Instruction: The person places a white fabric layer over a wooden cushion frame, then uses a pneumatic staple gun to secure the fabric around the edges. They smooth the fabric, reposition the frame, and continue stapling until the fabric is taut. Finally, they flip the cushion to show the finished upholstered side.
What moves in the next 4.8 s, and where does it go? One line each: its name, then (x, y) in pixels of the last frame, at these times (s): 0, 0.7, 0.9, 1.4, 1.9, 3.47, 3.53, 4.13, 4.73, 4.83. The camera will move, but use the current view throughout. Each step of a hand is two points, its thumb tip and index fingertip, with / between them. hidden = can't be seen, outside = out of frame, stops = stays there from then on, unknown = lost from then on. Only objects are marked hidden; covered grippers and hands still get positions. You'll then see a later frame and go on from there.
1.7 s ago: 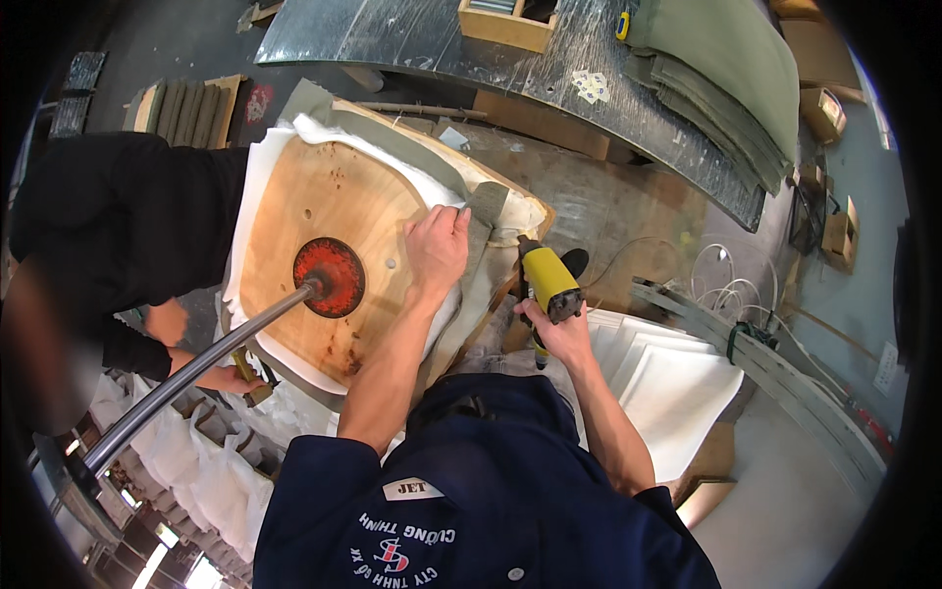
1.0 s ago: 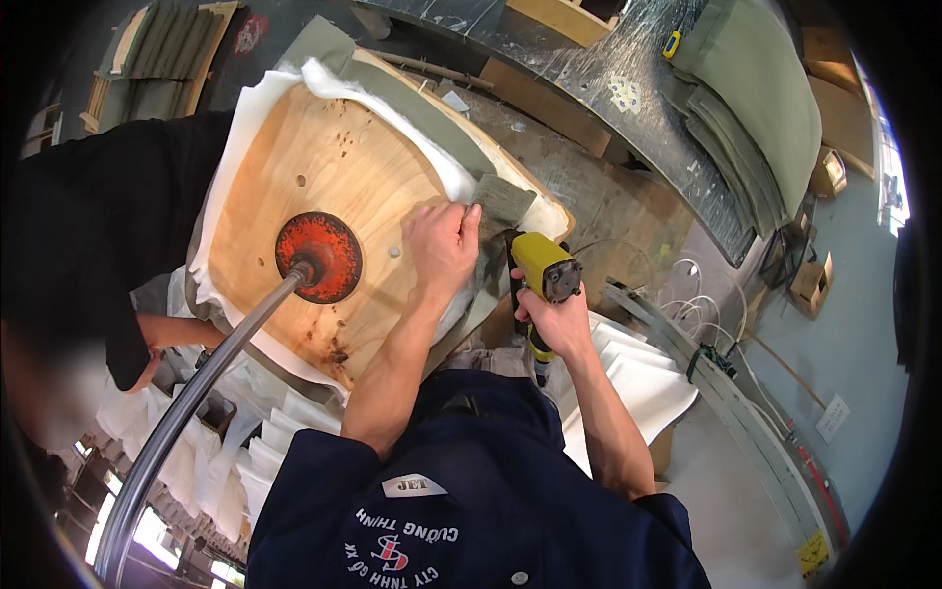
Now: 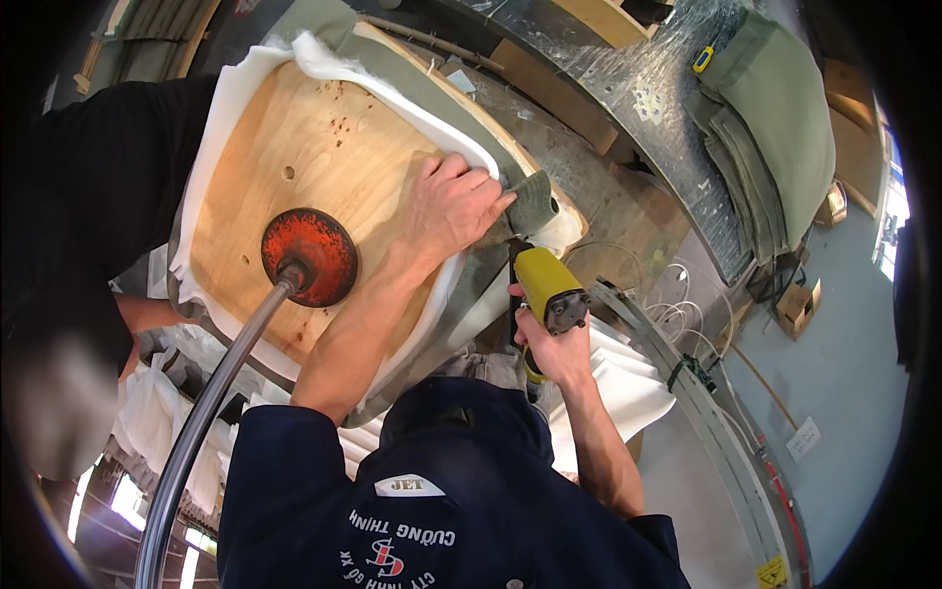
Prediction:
yellow pneumatic staple gun: (546, 292) (514, 286) (502, 287) (549, 299) (543, 300) (526, 257) (527, 255) (514, 232) (499, 224) (509, 229)
left hand: (507, 199)/(483, 202) (505, 189)/(480, 193) (504, 191)/(480, 195) (509, 254)/(513, 234) (499, 207)/(494, 193) (487, 181)/(477, 168) (488, 179)/(476, 168) (480, 170)/(469, 164) (431, 151)/(434, 143) (439, 161)/(441, 155)
right hand: (523, 313)/(520, 286) (493, 318)/(505, 269) (482, 315)/(499, 260) (526, 320)/(523, 295) (524, 319)/(522, 290) (498, 255)/(500, 243) (497, 257)/(500, 243) (483, 242)/(500, 213) (469, 233)/(484, 204) (476, 238)/(482, 216)

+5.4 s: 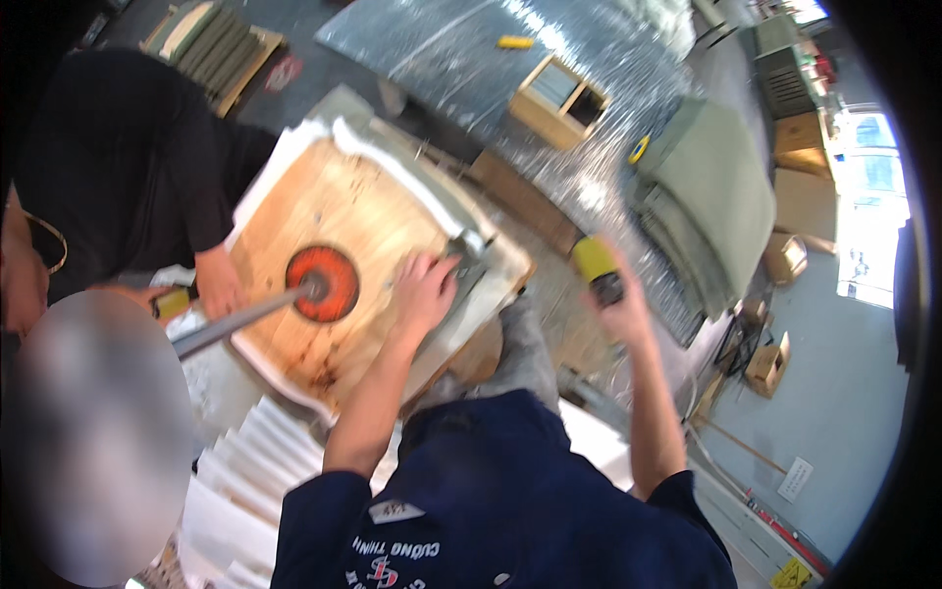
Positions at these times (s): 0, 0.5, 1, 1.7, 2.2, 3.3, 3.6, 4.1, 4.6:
yellow pneumatic staple gun: (598, 269) (595, 299) (643, 273) (716, 230) (803, 225) hidden hidden hidden (733, 224)
strip of silver staples: hidden hidden hidden hidden hidden hidden hidden (534, 87) (640, 100)
left hand: (451, 278)/(456, 261) (498, 233)/(500, 220) (670, 244)/(668, 239) (689, 167)/(690, 168) (791, 211)/(785, 246) (536, 115)/(540, 105) (540, 118)/(541, 111) (534, 94)/(530, 88) (643, 95)/(641, 101)
right hand: (589, 292)/(601, 239) (592, 315)/(592, 284) (603, 273)/(604, 244) (705, 254)/(708, 215) (807, 249)/(809, 198) (645, 314)/(651, 309) (633, 313)/(642, 316) (640, 284)/(649, 286) (721, 219)/(730, 212)

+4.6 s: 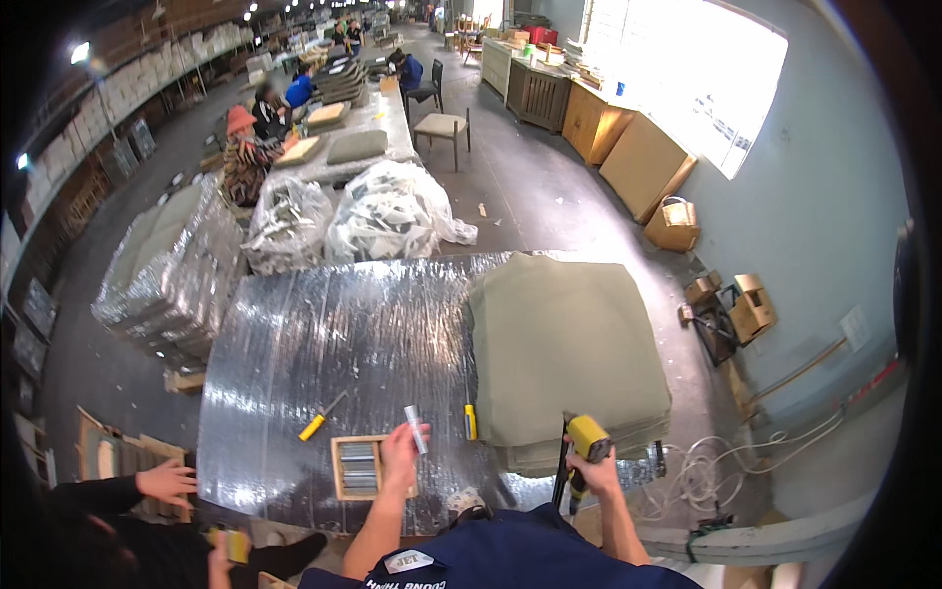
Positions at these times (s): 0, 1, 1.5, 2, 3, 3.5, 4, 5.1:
yellow pneumatic staple gun: (584, 443) (655, 416) (641, 423) (629, 426) (601, 572) (590, 573) outside outside
strip of silver staples: (415, 428) (635, 415) (635, 409) hidden hidden hidden hidden hidden
left hand: (411, 426)/(417, 422) (633, 427)/(639, 402) (623, 426)/(633, 402) (585, 458)/(583, 414) outside outside outside outside
right hand: (567, 457)/(573, 433) (662, 431)/(650, 366) (646, 436)/(630, 377) (643, 430)/(623, 376) (630, 528)/(602, 525) outside/(563, 558) outside outside

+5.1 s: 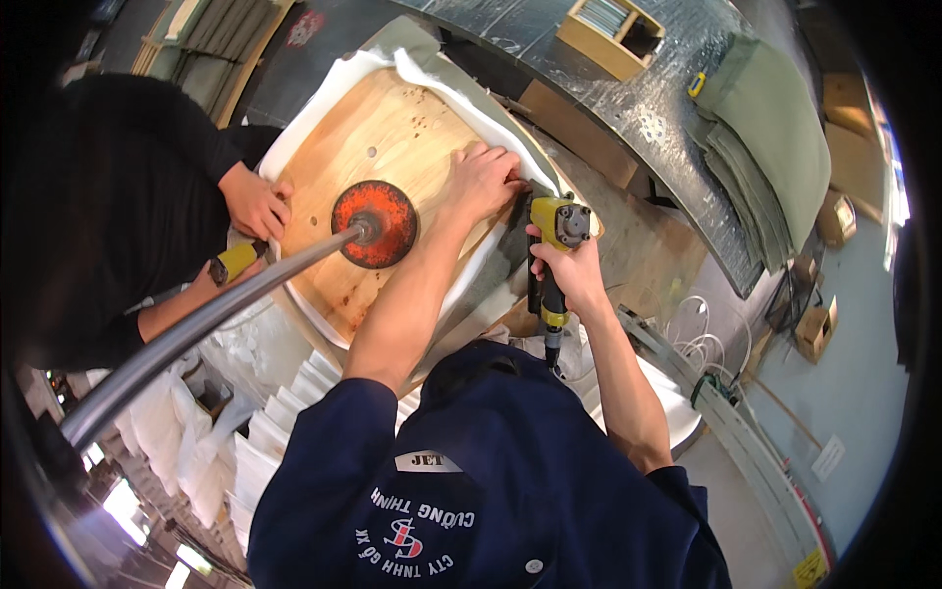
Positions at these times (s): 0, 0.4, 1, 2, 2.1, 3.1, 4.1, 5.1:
yellow pneumatic staple gun: (556, 240) (549, 224) (591, 245) (587, 144) (586, 146) (599, 150) (570, 188) (577, 173)
wooden seat cushion with white padding and grey-green fabric: (390, 203) (390, 200) (396, 197) (397, 223) (396, 223) (395, 230) stops
left hand: (523, 187)/(510, 176) (521, 184)/(509, 176) (495, 171)/(494, 170) (569, 210)/(553, 202) (567, 206)/(553, 200) (545, 210)/(539, 221) (536, 211)/(528, 218) (534, 221)/(522, 225)
right hand: (536, 247)/(539, 225) (530, 230)/(538, 210) (574, 260)/(569, 224) (611, 156)/(556, 130) (611, 158)/(556, 133) (619, 165)/(563, 146) (594, 189)/(540, 194) (605, 180)/(545, 179)

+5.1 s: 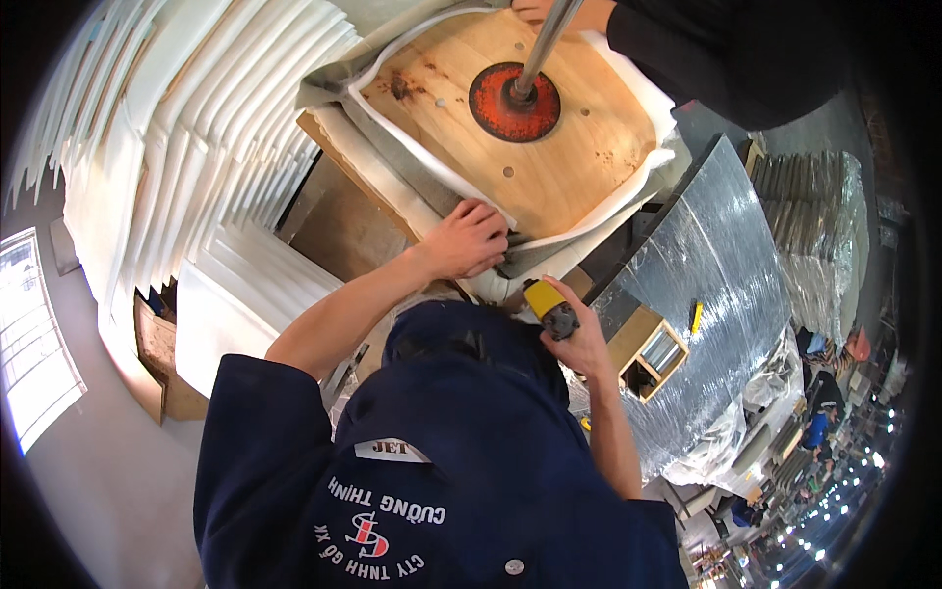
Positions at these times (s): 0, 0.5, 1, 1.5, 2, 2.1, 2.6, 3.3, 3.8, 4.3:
yellow pneumatic staple gun: (549, 308) (550, 302) (538, 287) (559, 293) (546, 284) (541, 281) (551, 279) (560, 274) (553, 294) (472, 411)
wooden seat cushion with white padding and grey-green fabric: (505, 130) (508, 127) (511, 134) (507, 127) (511, 136) (509, 135) (506, 130) (508, 128) (509, 125) (527, 124)
left hand: (498, 262)/(497, 251) (516, 263)/(511, 249) (515, 256)/(510, 248) (521, 253)/(517, 240) (519, 256)/(516, 245) (517, 254)/(514, 243) (514, 255)/(511, 242) (514, 252)/(509, 236) (510, 251)/(517, 237) (512, 247)/(524, 245)
right hand: (541, 333)/(544, 277) (543, 328)/(547, 272) (530, 308)/(532, 254) (550, 319)/(552, 264) (540, 306)/(539, 253) (536, 302)/(537, 250) (545, 298)/(545, 249) (555, 299)/(550, 246) (542, 316)/(561, 266) (473, 401)/(480, 398)

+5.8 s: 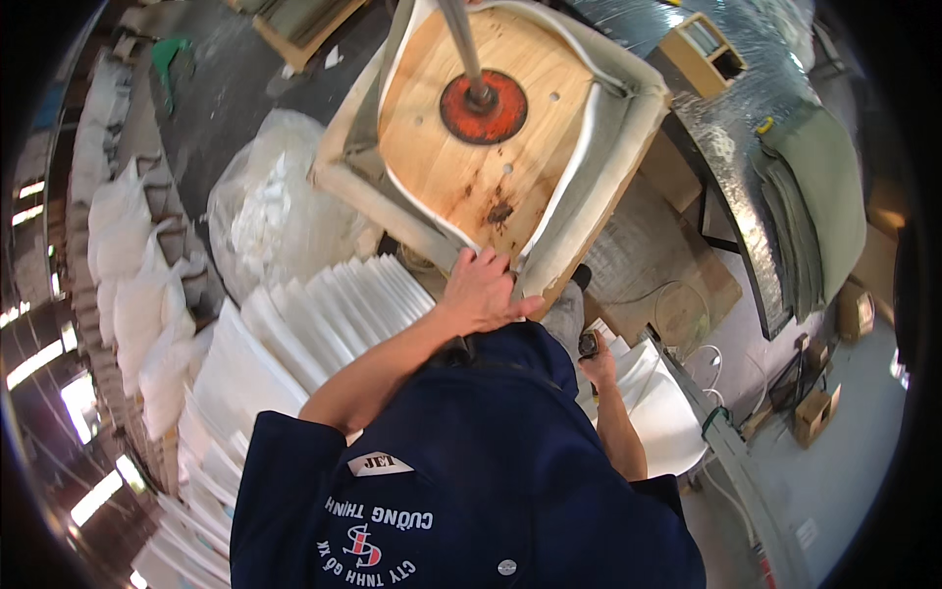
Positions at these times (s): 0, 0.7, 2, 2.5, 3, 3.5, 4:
yellow pneumatic staple gun: (587, 346) (602, 315) (567, 289) (589, 262) (598, 254) (570, 267) (554, 267)
left hand: (536, 307)/(504, 288) (536, 268)/(515, 264) (525, 239)/(517, 230) (535, 251)/(520, 245) (542, 237)/(526, 236) (522, 243)/(504, 244) (523, 242)/(508, 242)
right hand: (586, 361)/(597, 331) (592, 342)/(607, 288) (568, 309)/(564, 264) (594, 283)/(576, 241) (608, 277)/(584, 236) (580, 286)/(553, 244) (566, 281)/(542, 243)

